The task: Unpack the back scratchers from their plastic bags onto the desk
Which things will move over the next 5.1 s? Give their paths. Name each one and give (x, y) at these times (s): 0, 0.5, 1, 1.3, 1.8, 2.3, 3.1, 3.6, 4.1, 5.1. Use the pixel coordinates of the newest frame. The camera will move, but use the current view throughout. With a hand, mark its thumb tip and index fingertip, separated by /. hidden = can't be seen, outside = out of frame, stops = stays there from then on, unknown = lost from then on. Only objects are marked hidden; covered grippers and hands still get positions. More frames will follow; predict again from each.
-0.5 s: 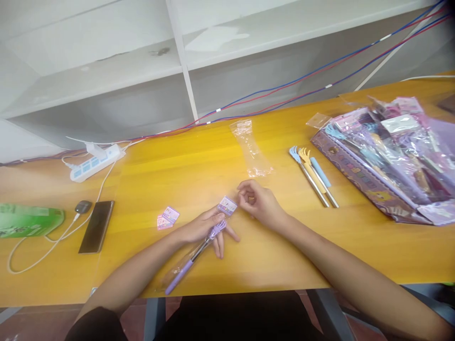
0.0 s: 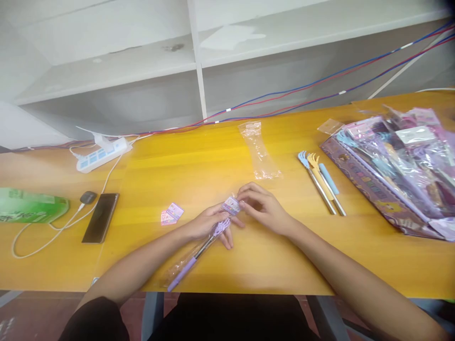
purple claw back scratcher with metal shaft: (209, 241) (202, 255) (200, 248) (201, 243) (245, 194) (269, 178) (263, 200) (260, 218) (272, 241) (257, 208)
purple handle grip: (182, 274) (172, 284) (172, 277) (176, 274) (225, 224) (241, 208) (234, 221) (226, 228) (226, 233) (221, 208)
clear plastic bag: (200, 248) (195, 260) (192, 254) (194, 250) (244, 192) (266, 178) (284, 169) (315, 167) (338, 166) (255, 150)
small purple paper label: (232, 206) (226, 191) (173, 211) stops
left hand: (231, 214)/(239, 209) (235, 229)/(245, 231) (228, 220)/(238, 224) (223, 204)/(234, 207) (229, 212)/(239, 213) (231, 215)/(231, 213) (238, 235)/(236, 227) (237, 240)/(236, 235) (237, 248)/(232, 244) (222, 211)/(226, 211)
right hand: (241, 203)/(236, 204) (227, 187)/(230, 190) (201, 184)/(202, 193) (222, 210)/(224, 204) (251, 180)/(250, 182) (272, 168)/(270, 173) (304, 167)/(286, 170) unknown

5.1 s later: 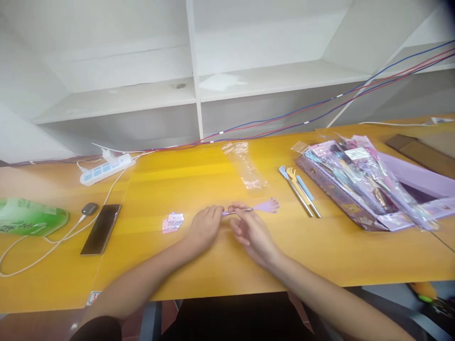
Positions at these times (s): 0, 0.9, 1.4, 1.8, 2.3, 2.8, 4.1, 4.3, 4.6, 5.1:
purple claw back scratcher with metal shaft: (250, 209) hidden hidden (314, 181) (309, 185) (313, 191) stops
purple handle grip: (219, 214) (220, 295) (223, 224) (286, 194) (295, 195) (293, 194) (317, 191) stops
purple claw back scratcher with metal shaft: hidden hidden hidden hidden hidden hidden (381, 186) (372, 177) (353, 158) (223, 215)
purple handle grip: hidden hidden hidden hidden hidden hidden hidden hidden (331, 189) (216, 245)
clear plastic bag: hidden hidden hidden hidden hidden hidden (379, 183) (373, 173) (360, 149) (224, 225)
small purple paper label: hidden hidden hidden hidden hidden hidden hidden hidden (406, 91) (230, 183)
left hand: (221, 216)/(224, 217) (216, 319)/(204, 304) (228, 231)/(228, 209) (288, 201)/(290, 192) (303, 209)/(303, 202) (291, 213)/(295, 203) (220, 233)/(232, 232) (220, 233)/(232, 233) (221, 229)/(229, 226) (220, 220)/(223, 221)

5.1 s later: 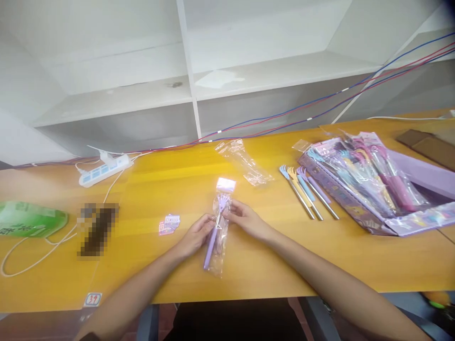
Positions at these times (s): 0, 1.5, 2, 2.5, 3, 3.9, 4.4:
purple claw back scratcher with metal shaft: (219, 218) (208, 255) (195, 253) (199, 249) (199, 247) (195, 267) (199, 249)
purple handle grip: (210, 249) (195, 291) (175, 283) (175, 277) (172, 278) (167, 285) (180, 279)
clear plastic bag: (219, 228) (204, 265) (192, 261) (194, 259) (192, 260) (194, 272) (195, 258)
small purple paper label: (226, 185) (216, 218) (218, 220) (219, 222) (219, 223) (178, 219) (173, 224)
left hand: (215, 223)/(219, 224) (219, 230)/(221, 232) (216, 229)/(219, 227) (217, 224)/(220, 226) (216, 224)/(220, 228) (226, 262)/(226, 252) (220, 239)/(210, 218)
right hand: (223, 212)/(221, 207) (224, 219)/(221, 222) (229, 215)/(228, 207) (231, 219)/(225, 216) (228, 220)/(223, 219) (174, 215)/(181, 216) (209, 221)/(212, 219)

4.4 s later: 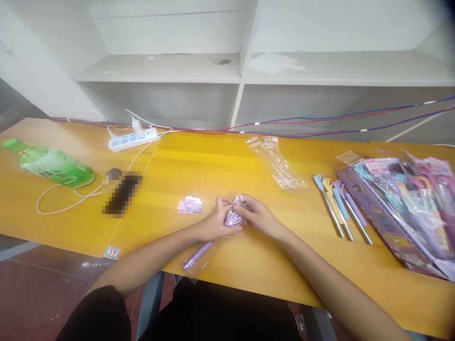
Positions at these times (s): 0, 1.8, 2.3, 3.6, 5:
purple claw back scratcher with metal shaft: (220, 233) (262, 232) (259, 225) (260, 218) (249, 192)
purple handle grip: (198, 255) (235, 229) (232, 218) (235, 222) (232, 204)
clear plastic bag: (214, 240) hidden (280, 158) (287, 165) (293, 169)
left hand: (244, 229)/(234, 206) (245, 241)/(222, 233) (241, 231)/(221, 230) (243, 230)/(224, 229) (233, 206)/(232, 214)

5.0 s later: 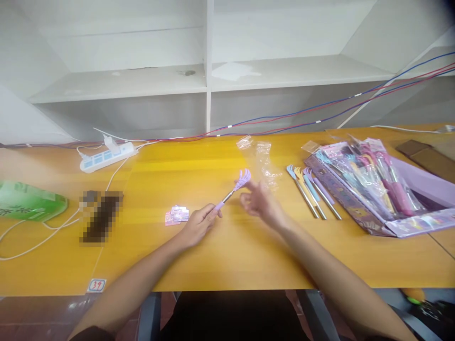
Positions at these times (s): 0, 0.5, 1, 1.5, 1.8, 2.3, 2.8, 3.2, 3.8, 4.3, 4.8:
purple claw back scratcher with metal shaft: (232, 193) (240, 235) (275, 219) (305, 206) (328, 195) stops
purple handle grip: (215, 209) (218, 235) (202, 242) (245, 233) (252, 224) (317, 190) (295, 182) (295, 182) (275, 183) (331, 189) (331, 189)
left hand: (217, 210)/(219, 219) (223, 237)/(223, 243) (209, 247)/(198, 252) (250, 233)/(245, 223) (246, 227)/(251, 210) (245, 230)/(253, 215) (249, 231)/(256, 235) (251, 233)/(256, 236) (252, 235)/(256, 238) stops
right hand: (261, 178)/(236, 186) (225, 229)/(249, 236) unknown

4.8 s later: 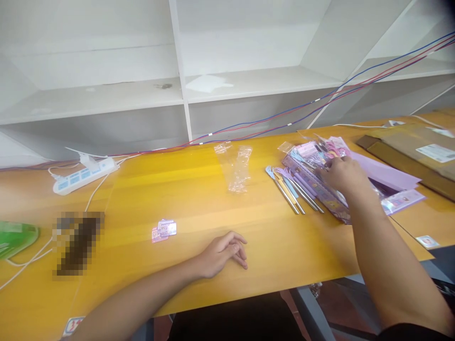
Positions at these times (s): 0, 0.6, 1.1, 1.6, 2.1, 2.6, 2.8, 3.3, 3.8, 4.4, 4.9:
purple back scratcher with grip: (340, 173) (300, 201) (224, 254) (231, 261) (202, 263) (204, 265) (205, 268) (203, 268) (208, 238) (240, 214) (237, 224)
clear plastic bag: (339, 171) (295, 198) (225, 258) (231, 265) (200, 270) (203, 270) (202, 275) (199, 279) (208, 235) (261, 193) hidden
small pink paper label: hidden (273, 146) (206, 207) (212, 211) (218, 213) (221, 213) (227, 188) (165, 228) stops
left hand: (241, 245)/(245, 246) (224, 225)/(230, 222) (211, 210)/(210, 206) (219, 217)/(219, 209) (217, 213)/(218, 216) (220, 217)/(221, 217) (219, 218)/(221, 220) (216, 219)/(219, 220) (211, 214)/(210, 204) (229, 237)/(230, 228) (229, 238)/(220, 243)
right hand: (315, 167)/(327, 165) (283, 179)/(293, 175) (214, 207)/(216, 204) (218, 210)/(218, 212) (224, 203)/(221, 211) (223, 204)/(226, 211) (227, 188)/(230, 192) (178, 203)/(177, 206) (209, 222)/(211, 220) (285, 168)/(274, 172) unknown

